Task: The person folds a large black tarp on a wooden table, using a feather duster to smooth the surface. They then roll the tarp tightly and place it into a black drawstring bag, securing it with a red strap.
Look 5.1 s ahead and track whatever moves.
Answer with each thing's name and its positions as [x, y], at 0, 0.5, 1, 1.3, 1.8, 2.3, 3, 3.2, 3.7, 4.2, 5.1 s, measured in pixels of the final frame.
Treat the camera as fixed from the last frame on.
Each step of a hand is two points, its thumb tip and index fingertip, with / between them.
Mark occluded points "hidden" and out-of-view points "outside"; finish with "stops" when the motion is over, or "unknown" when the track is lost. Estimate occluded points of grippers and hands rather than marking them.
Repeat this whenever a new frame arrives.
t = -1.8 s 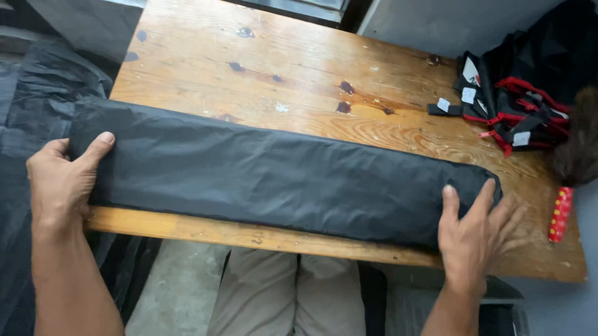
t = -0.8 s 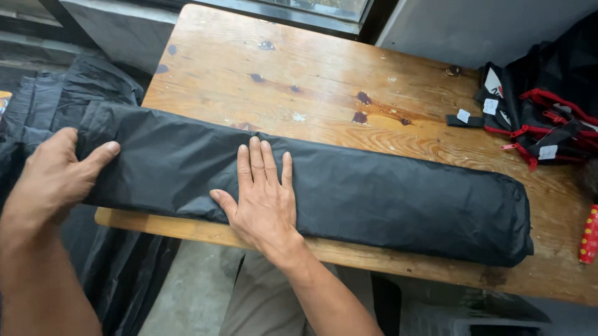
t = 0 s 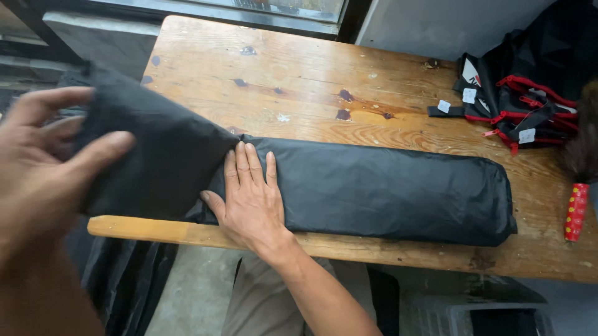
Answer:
folded black tarp: [294, 185] [361, 189] [362, 189] [353, 184] [340, 171] [319, 161] [336, 171] [338, 169] [333, 172] [314, 185] [336, 164]
left hand: [129, 139]/[95, 93] [279, 161]/[275, 119] [280, 170]/[265, 119] [256, 142]/[250, 106] [235, 139]/[235, 131] [234, 219]/[241, 217] [279, 227]/[268, 196] [288, 230]/[272, 192] [257, 283]/[265, 224] [257, 285]/[251, 221] [285, 223]/[254, 196]
right hand: [202, 194]/[229, 152] [220, 207]/[257, 158] [234, 200]/[254, 168] [264, 187]/[273, 169] [264, 208]/[274, 200] [312, 228]/[304, 217] [345, 268]/[370, 221] [323, 286]/[355, 243] [292, 289]/[338, 246] [283, 307]/[297, 286] [293, 267]/[292, 269]

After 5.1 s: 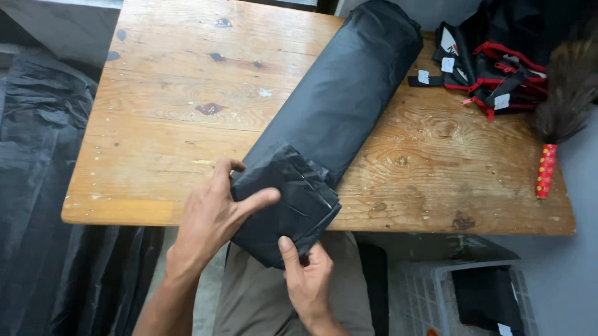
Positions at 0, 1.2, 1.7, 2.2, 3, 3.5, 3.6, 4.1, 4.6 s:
folded black tarp: [322, 135] [317, 155] [326, 159] [329, 154] [337, 110] [347, 130] [348, 129] [349, 134] [348, 134]
left hand: [275, 195]/[241, 172] [250, 227]/[268, 198] [251, 247]/[292, 222] [279, 226]/[297, 191] [299, 156]/[278, 157] [321, 172]/[338, 150] [321, 175]/[339, 151] [306, 214]/[325, 160] [308, 254]/[323, 152]
right hand: [285, 240]/[284, 243] [340, 261]/[317, 251] [349, 264]/[343, 257] [358, 231]/[343, 218] [349, 176]/[374, 138] [377, 201]/[378, 170] [354, 207]/[355, 174] [364, 228]/[360, 191] [352, 230]/[359, 191]

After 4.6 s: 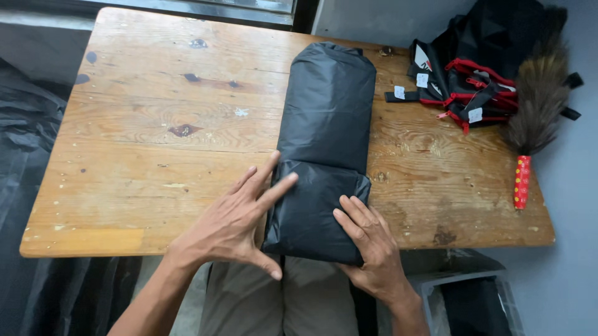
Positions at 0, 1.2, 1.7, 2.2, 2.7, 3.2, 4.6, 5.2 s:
folded black tarp: [322, 154] [316, 181] [320, 196] [328, 198] [326, 198] [329, 199] [323, 204] [344, 177]
left hand: [283, 282]/[296, 175] [251, 199]/[265, 165] [304, 195]/[286, 156] [307, 185]/[295, 147] [380, 207]/[365, 165] [381, 214]/[367, 166] [250, 247]/[290, 207] [318, 181]/[289, 192]
right hand: [330, 252]/[336, 213] [274, 327]/[269, 268] [326, 189]/[325, 156] [407, 171]/[425, 154] [405, 180]/[443, 165] [400, 184]/[432, 168] [349, 247]/[332, 234] [377, 173]/[368, 203]

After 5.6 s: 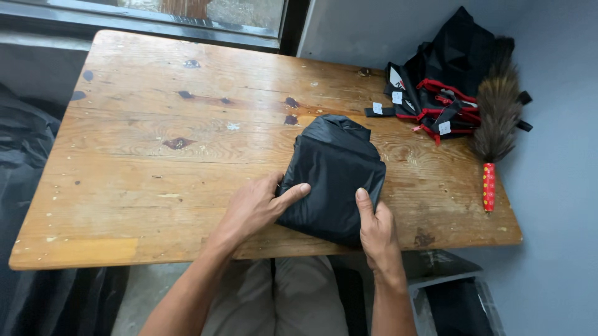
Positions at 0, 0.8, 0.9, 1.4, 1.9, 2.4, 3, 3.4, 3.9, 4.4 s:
folded black tarp: [332, 182] [330, 212] [330, 212] [321, 225] [316, 230] [323, 219] [325, 209] [324, 218] [327, 221] [335, 223]
left hand: [309, 185]/[286, 197] [287, 266]/[275, 237] [282, 269]/[289, 231] [284, 276]/[290, 255] [280, 274]/[289, 253] [272, 263]/[291, 244] [274, 261]/[295, 235] [282, 255]/[294, 231] [281, 242]/[310, 222] [304, 258]/[323, 192]
right hand: [363, 181]/[358, 213] [353, 258]/[349, 234] [351, 255]/[350, 238] [412, 319]/[352, 232] [303, 174]/[292, 149] [313, 147]/[332, 124] [314, 159]/[316, 143] [317, 164]/[316, 166] [338, 211]/[320, 184] [337, 220]/[321, 199]

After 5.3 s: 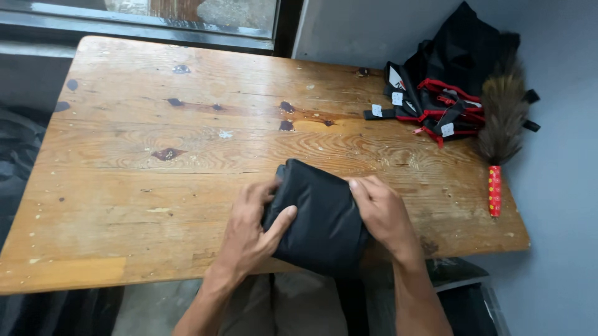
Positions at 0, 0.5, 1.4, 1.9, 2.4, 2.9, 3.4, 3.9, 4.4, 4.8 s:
folded black tarp: [320, 217] [314, 226] [303, 208] [302, 203] [300, 202] [294, 212] stops
left hand: [291, 211]/[281, 182] [302, 203]/[290, 181] [301, 211]/[270, 157] [272, 158]/[276, 143] [277, 156]/[266, 139] [277, 157]/[253, 146] [316, 208]/[314, 178] [287, 194]/[272, 159] [269, 178]/[239, 158] [288, 193]/[249, 148]
right hand: [354, 182]/[347, 192] [302, 168]/[323, 187] [375, 185]/[350, 171] [372, 167]/[332, 154] [362, 167]/[341, 163] [332, 154]/[326, 174] [320, 161]/[329, 168] [320, 170]/[332, 146] [335, 167]/[334, 172] [333, 166]/[338, 169]

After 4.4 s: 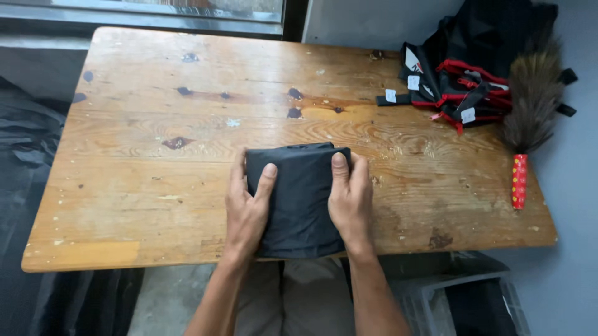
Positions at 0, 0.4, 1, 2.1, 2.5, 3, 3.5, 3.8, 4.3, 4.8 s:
folded black tarp: [299, 200] [297, 201] [296, 212] [299, 199] [307, 199] [313, 195] [318, 190] [322, 187] [309, 200] [303, 205]
black VISION pouch with red zipper: [486, 47] [486, 47] [486, 47] [486, 47] [486, 47] [486, 47] outside outside [194, 141] [194, 141]
left hand: [272, 167]/[244, 147] [291, 182]/[253, 137] [287, 189]/[276, 145] [364, 216]/[340, 153] [355, 254]/[339, 179] unknown
right hand: [340, 156]/[340, 160] [337, 155]/[344, 157] [348, 158]/[332, 170] [338, 158]/[343, 170] [343, 157]/[343, 170] [406, 109]/[422, 94] outside outside [316, 115]/[331, 101] [342, 176]/[344, 188]

